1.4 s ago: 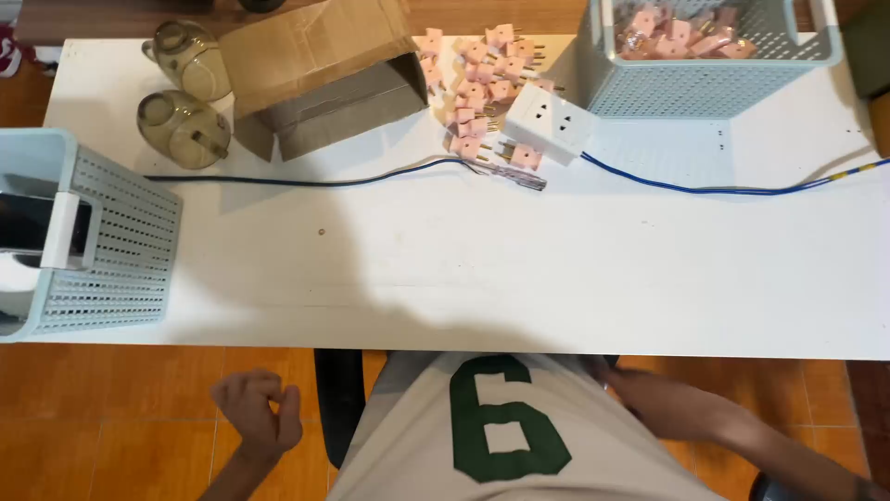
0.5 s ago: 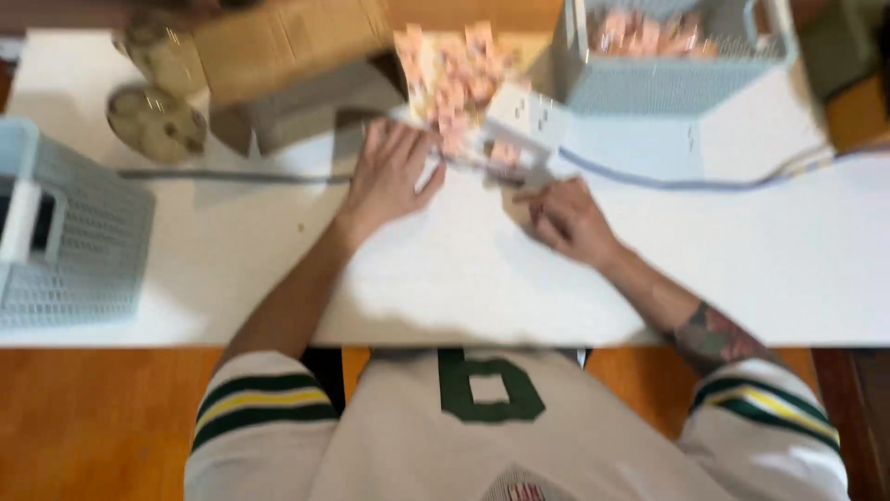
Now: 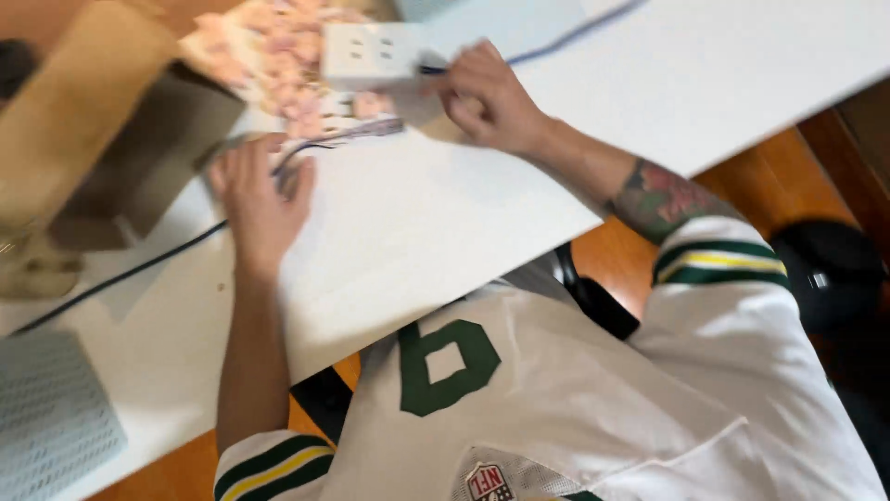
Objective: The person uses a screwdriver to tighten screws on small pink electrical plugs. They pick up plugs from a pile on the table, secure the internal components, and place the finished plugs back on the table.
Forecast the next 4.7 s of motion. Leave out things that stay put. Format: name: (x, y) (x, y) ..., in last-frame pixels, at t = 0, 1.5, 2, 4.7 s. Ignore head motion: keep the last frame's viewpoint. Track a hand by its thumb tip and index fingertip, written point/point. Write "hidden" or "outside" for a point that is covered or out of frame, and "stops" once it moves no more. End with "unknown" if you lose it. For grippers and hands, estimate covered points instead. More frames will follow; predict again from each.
left hand: (305, 159)/(285, 142) (317, 165)/(315, 162) (325, 174)/(320, 173) outside
right hand: (447, 90)/(425, 99) (431, 112)/(414, 114) (365, 128)/(350, 120) (389, 120)/(369, 117)

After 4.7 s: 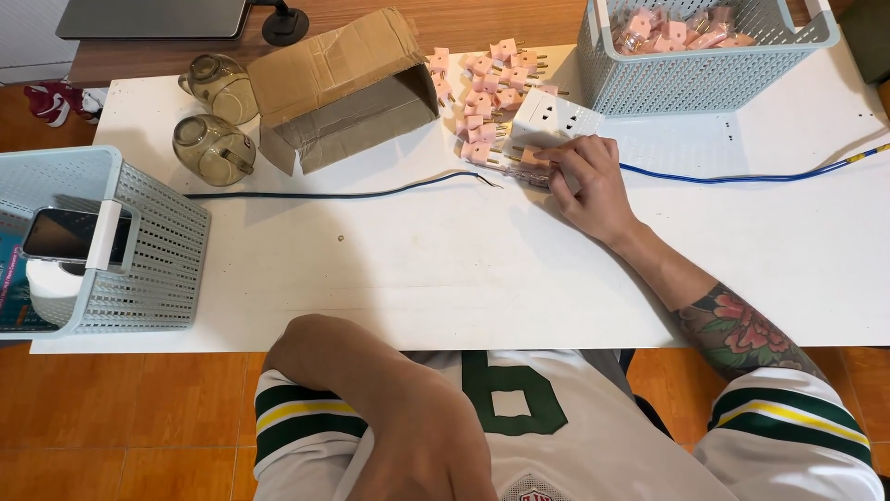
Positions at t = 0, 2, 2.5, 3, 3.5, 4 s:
left hand: outside outside/(401, 480) (463, 497)/(477, 467) (450, 234)/(465, 279) (476, 177)/(472, 155) (472, 182)/(471, 167)
right hand: (556, 170)/(540, 160) (559, 172)/(540, 161) (559, 172)/(539, 159) (557, 169)/(546, 159) (544, 165)/(550, 155) (574, 146)/(587, 109)

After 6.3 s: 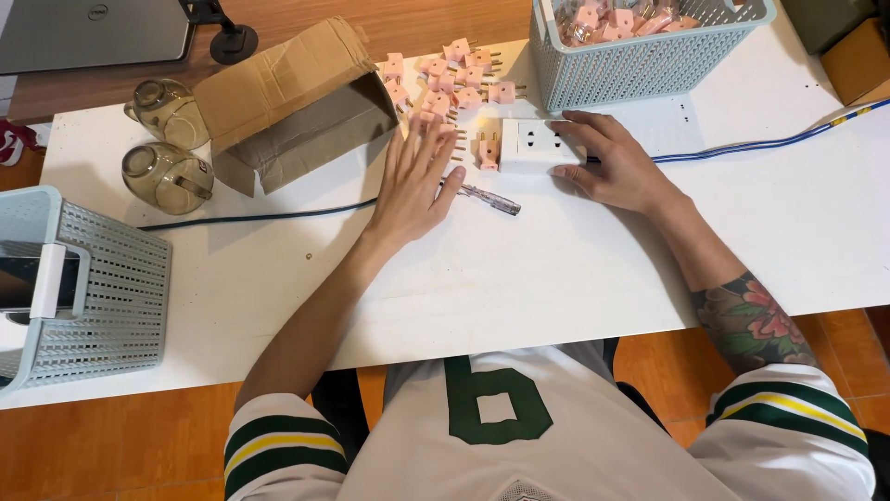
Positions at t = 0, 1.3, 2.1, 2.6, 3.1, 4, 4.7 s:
clear-handled screwdriver: (489, 199) (489, 194) (597, 135) (571, 116) (507, 190) (495, 196) (509, 193)
pink two-pin plug: (488, 152) (488, 152) (490, 161) (475, 200) (469, 197) (463, 202) (463, 202)
left hand: (463, 172)/(454, 141) (434, 189)/(430, 165) (497, 172)/(488, 150) (470, 214)/(477, 182) (469, 214)/(460, 171) (472, 215)/(463, 179) (471, 212)/(469, 183)
right hand: (553, 172)/(552, 125) (498, 203)/(506, 191) (587, 129)/(598, 118) (558, 122)/(553, 83) (483, 201)/(484, 173) (492, 201)/(489, 170) (542, 189)/(551, 168)

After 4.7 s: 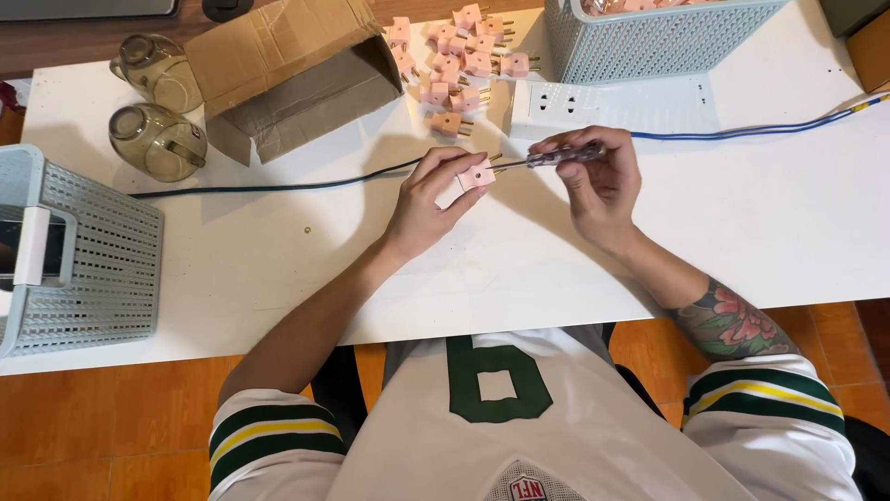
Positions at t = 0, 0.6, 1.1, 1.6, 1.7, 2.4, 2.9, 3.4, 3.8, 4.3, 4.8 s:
clear-handled screwdriver: (553, 157) (529, 176) (512, 183) (500, 187) (500, 185) (506, 179) (503, 190) (494, 195) (495, 198) (506, 184) (505, 189)
pink two-pin plug: (476, 175) (475, 185) (489, 203) (489, 205) (485, 205) (495, 203) stops
left hand: (481, 187)/(480, 156) (486, 195)/(485, 164) (495, 217)/(496, 194) (496, 218)/(491, 197) (495, 219)/(490, 199) (495, 218)/(493, 198) (498, 221)/(489, 206) (498, 220)/(492, 202) (498, 220)/(496, 198) (494, 221)/(490, 201) (495, 221)/(489, 202)
right hand: (558, 165)/(569, 143) (517, 188)/(542, 164) (501, 196)/(508, 165) (494, 193)/(493, 169) (490, 196)/(491, 166) (502, 180)/(493, 162) (501, 189)/(492, 172) (500, 191)/(493, 178) (502, 190)/(492, 178) (510, 177)/(495, 164) (502, 184)/(489, 170)

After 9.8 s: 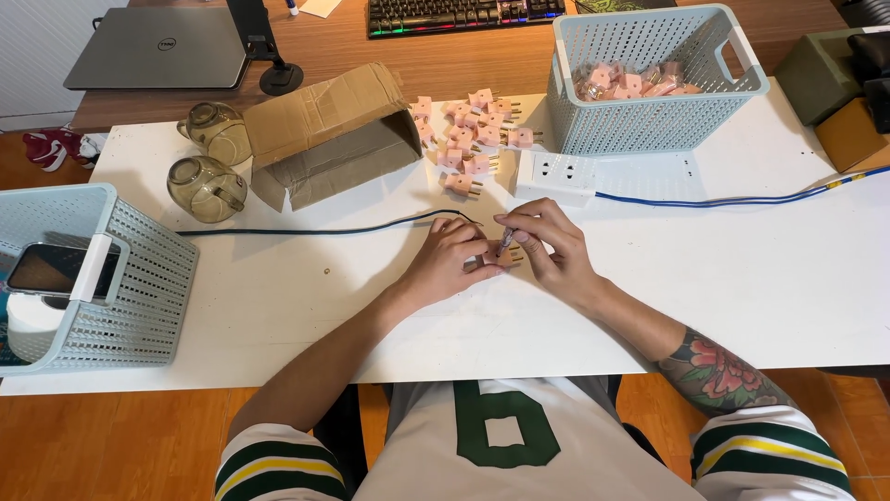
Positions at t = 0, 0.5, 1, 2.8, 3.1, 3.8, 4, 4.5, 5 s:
clear-handled screwdriver: (506, 239) (508, 236) (507, 241) (526, 235) (526, 235) (526, 235) (526, 235) (531, 221) (536, 222)
pink two-pin plug: (501, 256) (501, 254) (501, 255) (498, 267) (496, 269) (490, 253) (490, 252) (491, 242) (484, 230)
left hand: (500, 271)/(499, 252) (500, 272)/(493, 256) (500, 270)/(497, 254) (501, 278)/(504, 255) (501, 281)/(501, 259) (497, 264)/(492, 246) (496, 265)/(497, 242) (493, 254)/(497, 231) (485, 241)/(490, 217)

